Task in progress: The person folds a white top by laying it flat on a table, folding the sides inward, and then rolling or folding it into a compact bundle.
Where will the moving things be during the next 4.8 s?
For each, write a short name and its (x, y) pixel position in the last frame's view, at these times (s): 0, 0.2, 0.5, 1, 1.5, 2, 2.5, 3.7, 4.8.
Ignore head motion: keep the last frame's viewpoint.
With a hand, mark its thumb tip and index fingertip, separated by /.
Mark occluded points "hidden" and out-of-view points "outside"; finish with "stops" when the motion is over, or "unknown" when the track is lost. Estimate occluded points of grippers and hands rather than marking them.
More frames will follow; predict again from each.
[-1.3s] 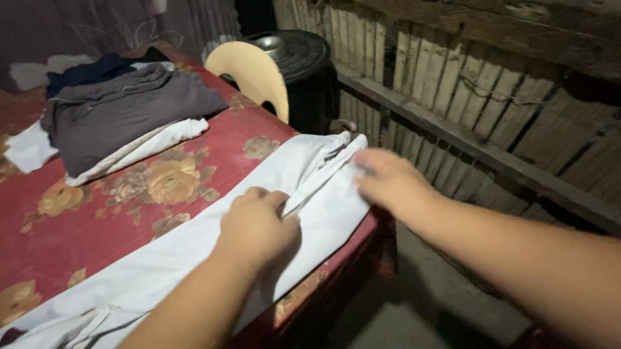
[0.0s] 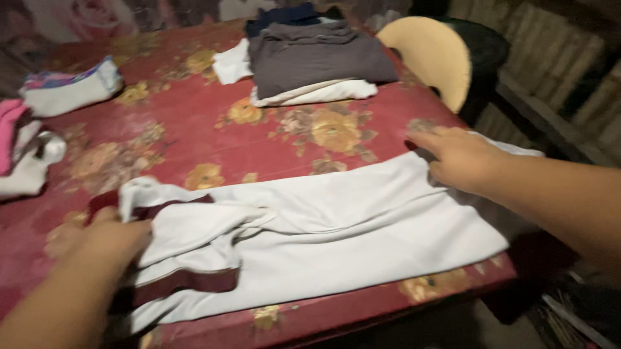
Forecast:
white top with maroon trim: (325, 233) (320, 238) (317, 240) (266, 183) (268, 179) (271, 175) (303, 174) (316, 166) (282, 169)
left hand: (141, 230)/(118, 222) (142, 219)/(129, 201) (139, 224)/(135, 191) (96, 156)/(94, 141) (157, 189)/(152, 175) (131, 183)/(134, 180) (282, 163)/(285, 163) (315, 189)/(311, 178) (243, 167)/(247, 164)
right hand: (433, 174)/(408, 136) (425, 164)/(418, 155) (420, 160)/(416, 155) (378, 117)/(378, 112) (317, 167)/(319, 154) (368, 161)/(362, 149) (435, 148)/(429, 141) (436, 162)/(434, 143) (451, 117)/(450, 108)

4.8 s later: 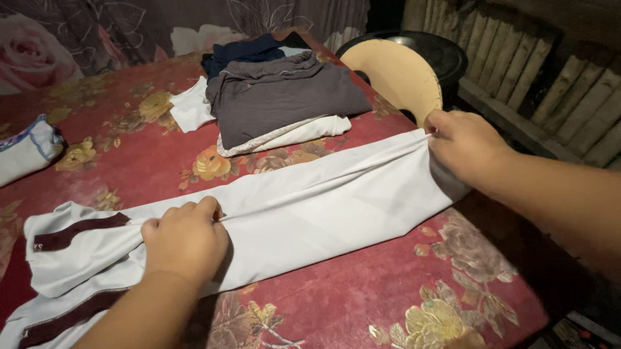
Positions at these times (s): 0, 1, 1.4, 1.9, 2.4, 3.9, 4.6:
white top with maroon trim: (257, 223) (282, 217) (275, 197) (387, 218) (310, 218) (194, 252) (192, 239)
left hand: (212, 227)/(217, 221) (269, 219)/(235, 197) (363, 170)/(342, 154) (395, 147)/(396, 145) (294, 149)/(300, 133) (286, 206)/(268, 172) (223, 154)/(292, 142)
right hand: (431, 142)/(428, 132) (433, 169)/(461, 161) (444, 187)/(461, 169) (450, 188)/(451, 179) (363, 187)/(355, 179) (322, 178)/(315, 187) (278, 158)/(265, 167)

